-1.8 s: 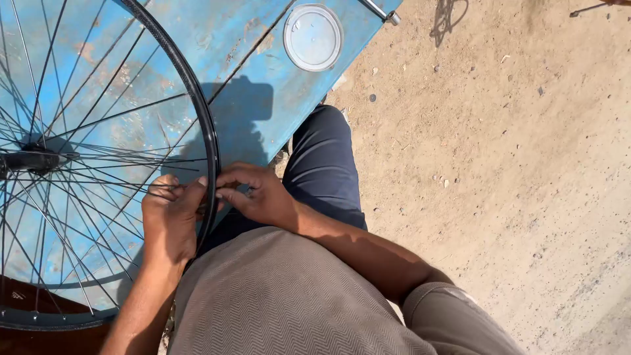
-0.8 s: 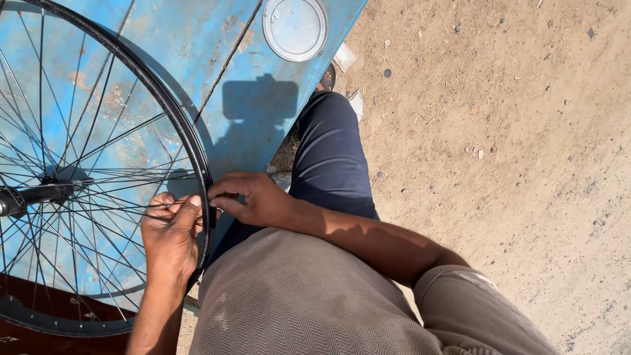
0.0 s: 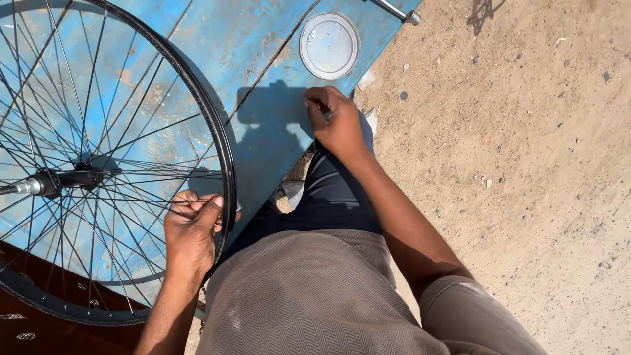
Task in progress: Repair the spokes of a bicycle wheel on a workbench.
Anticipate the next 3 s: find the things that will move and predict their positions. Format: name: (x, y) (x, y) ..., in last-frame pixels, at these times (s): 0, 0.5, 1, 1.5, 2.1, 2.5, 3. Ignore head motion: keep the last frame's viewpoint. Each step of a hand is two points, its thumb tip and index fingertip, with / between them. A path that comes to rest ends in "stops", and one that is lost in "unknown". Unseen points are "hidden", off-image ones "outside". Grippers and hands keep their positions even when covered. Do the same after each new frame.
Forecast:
black spoked bicycle wheel: (75, 178) (78, 175) (73, 173) (77, 172) (61, 184) (55, 190) (60, 186)
small silver spoke nipple: hidden hidden hidden hidden (242, 191) (228, 195) hidden
left hand: (218, 199)/(203, 202) (221, 192)/(205, 194) (199, 224)/(190, 231) (218, 199)/(231, 196) (213, 182)/(226, 189) (208, 188)/(222, 193) (210, 189)/(226, 201)
right hand: (308, 103)/(307, 95) (318, 38)/(316, 29) (325, 24)/(322, 19) (333, 13)/(326, 8) (250, 194)/(246, 191) (232, 198)/(229, 196) (230, 190)/(228, 182)

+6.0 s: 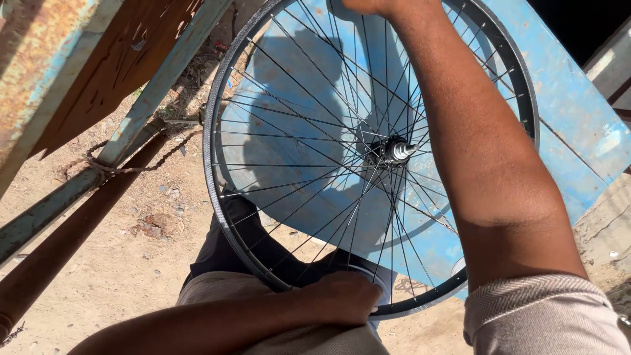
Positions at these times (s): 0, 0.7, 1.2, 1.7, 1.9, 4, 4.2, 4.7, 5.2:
black spoked bicycle wheel: (388, 152) (386, 152) (371, 153) (367, 157) (363, 155) (386, 156) (380, 157) (385, 156) (387, 157)
left hand: (370, 315)/(366, 302) (360, 321)/(357, 306) (357, 317)/(352, 307) (356, 319)/(350, 312) (358, 323)/(351, 312) (361, 317)/(359, 308) (364, 319)/(357, 309) (366, 321)/(358, 308) (361, 311)/(356, 303)

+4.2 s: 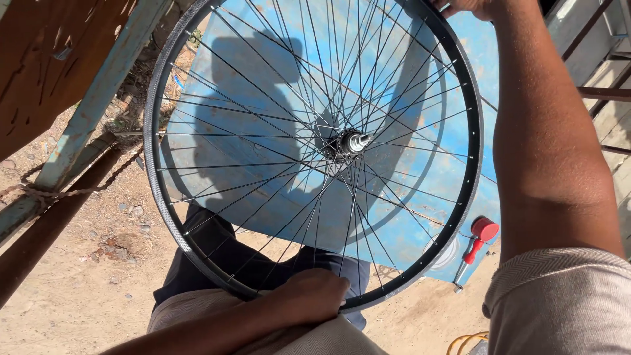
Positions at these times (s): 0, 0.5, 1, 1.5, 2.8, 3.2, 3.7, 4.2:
black spoked bicycle wheel: (337, 145) (340, 143) (343, 143) (321, 137) (322, 126) (321, 124) (316, 121) (317, 119)
left hand: (342, 305)/(335, 296) (344, 306)/(335, 295) (339, 298)/(334, 291) (334, 289)/(325, 285) (342, 275)/(322, 269) (332, 273)/(320, 264) (328, 268)/(318, 257) (318, 263)/(314, 249)

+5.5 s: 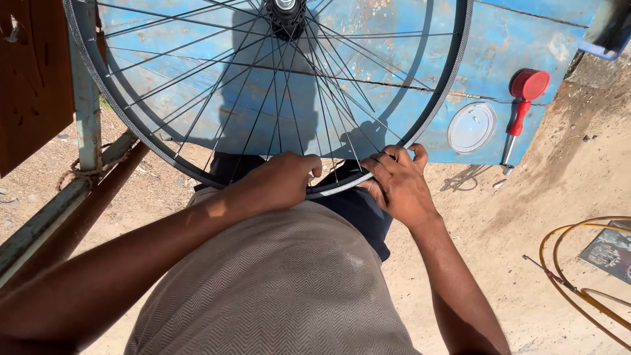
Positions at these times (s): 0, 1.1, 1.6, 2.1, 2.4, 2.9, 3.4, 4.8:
black spoked bicycle wheel: (286, 16) (283, 18) (285, 15) (292, 18) (291, 22) (297, 26) (321, 20) (335, 27)
left hand: (305, 181)/(314, 174) (290, 190)/(287, 189) (261, 191)/(259, 194) (264, 193)/(263, 199) (265, 196)/(262, 203) (270, 204)/(269, 209) (311, 164)/(324, 163) (284, 184)/(288, 176)
right hand: (357, 183)/(362, 161) (391, 163)/(395, 139) (377, 173)/(380, 155) (433, 150)/(423, 139) (423, 145)/(417, 136) (435, 149)/(430, 145) (432, 156)/(417, 139) (353, 199)/(349, 181)

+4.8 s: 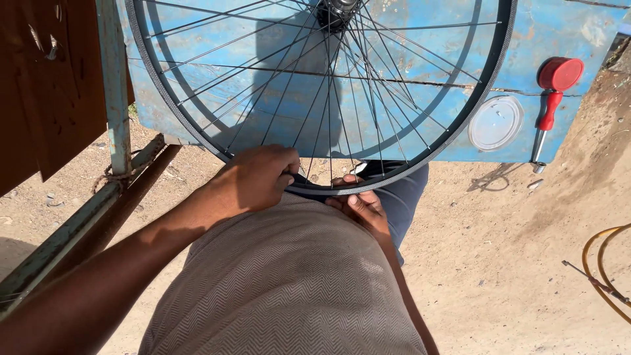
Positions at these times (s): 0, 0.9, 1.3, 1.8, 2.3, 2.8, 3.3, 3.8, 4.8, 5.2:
black spoked bicycle wheel: (335, 12) (326, 8) (333, 10) (347, 5) (341, 2) outside outside outside (348, 2) (346, 8)
left hand: (286, 176)/(289, 168) (293, 195)/(272, 183) (284, 194)/(269, 184) (207, 162)/(218, 140) (229, 169)/(228, 149) (170, 116)/(181, 103) (174, 115)/(184, 96) (153, 64)/(137, 27) outside outside
right hand: (359, 193)/(354, 174) (353, 190)/(365, 172) (348, 192)/(362, 179) (343, 197)/(359, 183) (345, 194)/(359, 183) (344, 193)/(360, 181) (341, 194)/(357, 181) (339, 195)/(355, 182) (344, 199)/(354, 182) (344, 201)/(353, 186)

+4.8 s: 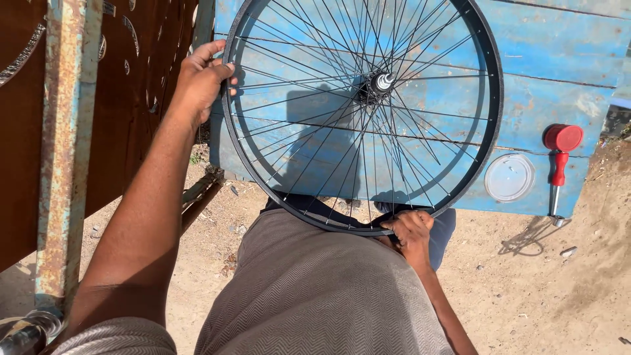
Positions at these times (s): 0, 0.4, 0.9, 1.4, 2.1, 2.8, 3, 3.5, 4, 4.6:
black spoked bicycle wheel: (374, 89) (372, 92) (376, 85) (361, 60) (355, 66) (343, 70) (346, 71) (344, 70) (336, 70) (356, 71)
left hand: (233, 64)/(229, 41) (244, 27)/(244, 11) outside (329, 81)/(334, 79) (336, 206)/(326, 204) (352, 209)/(350, 206) (329, 213)/(329, 213) (310, 207)/(304, 205) (305, 207)/(295, 204) (500, 347)/outside
right hand: (374, 239)/(383, 224) (375, 241)/(382, 227) (368, 233)/(377, 222) (336, 209)/(346, 191) (388, 214)/(405, 192) (377, 216)/(388, 203) (362, 220)/(373, 212) (368, 215)/(378, 192) (375, 214)/(388, 202) (398, 179)/(406, 172)

